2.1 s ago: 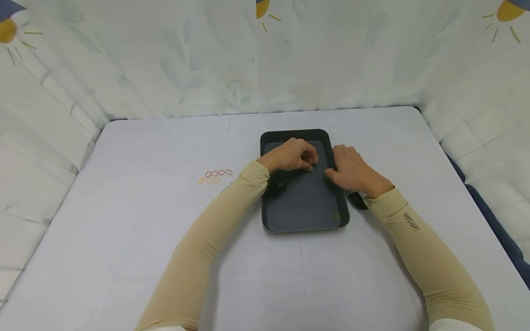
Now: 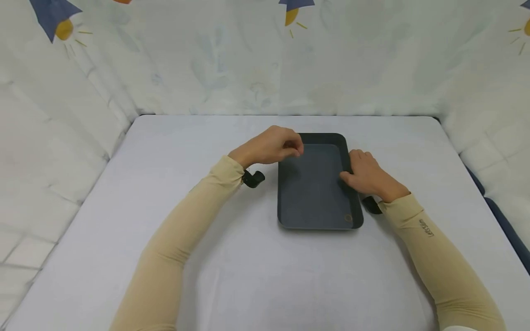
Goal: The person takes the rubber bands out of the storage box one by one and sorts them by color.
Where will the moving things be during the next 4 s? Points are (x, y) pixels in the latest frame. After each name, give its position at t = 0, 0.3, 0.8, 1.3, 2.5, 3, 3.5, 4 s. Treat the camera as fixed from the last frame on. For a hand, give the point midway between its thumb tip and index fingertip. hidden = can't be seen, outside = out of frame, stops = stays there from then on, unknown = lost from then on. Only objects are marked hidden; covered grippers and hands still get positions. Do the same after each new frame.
yellow rubber band: (301, 154) (291, 157) (270, 162) (255, 165) (247, 174) (246, 174) hidden hidden
left hand: (292, 155) (282, 158) (260, 162) (246, 165) (237, 175) (236, 175) (235, 168) (258, 157)

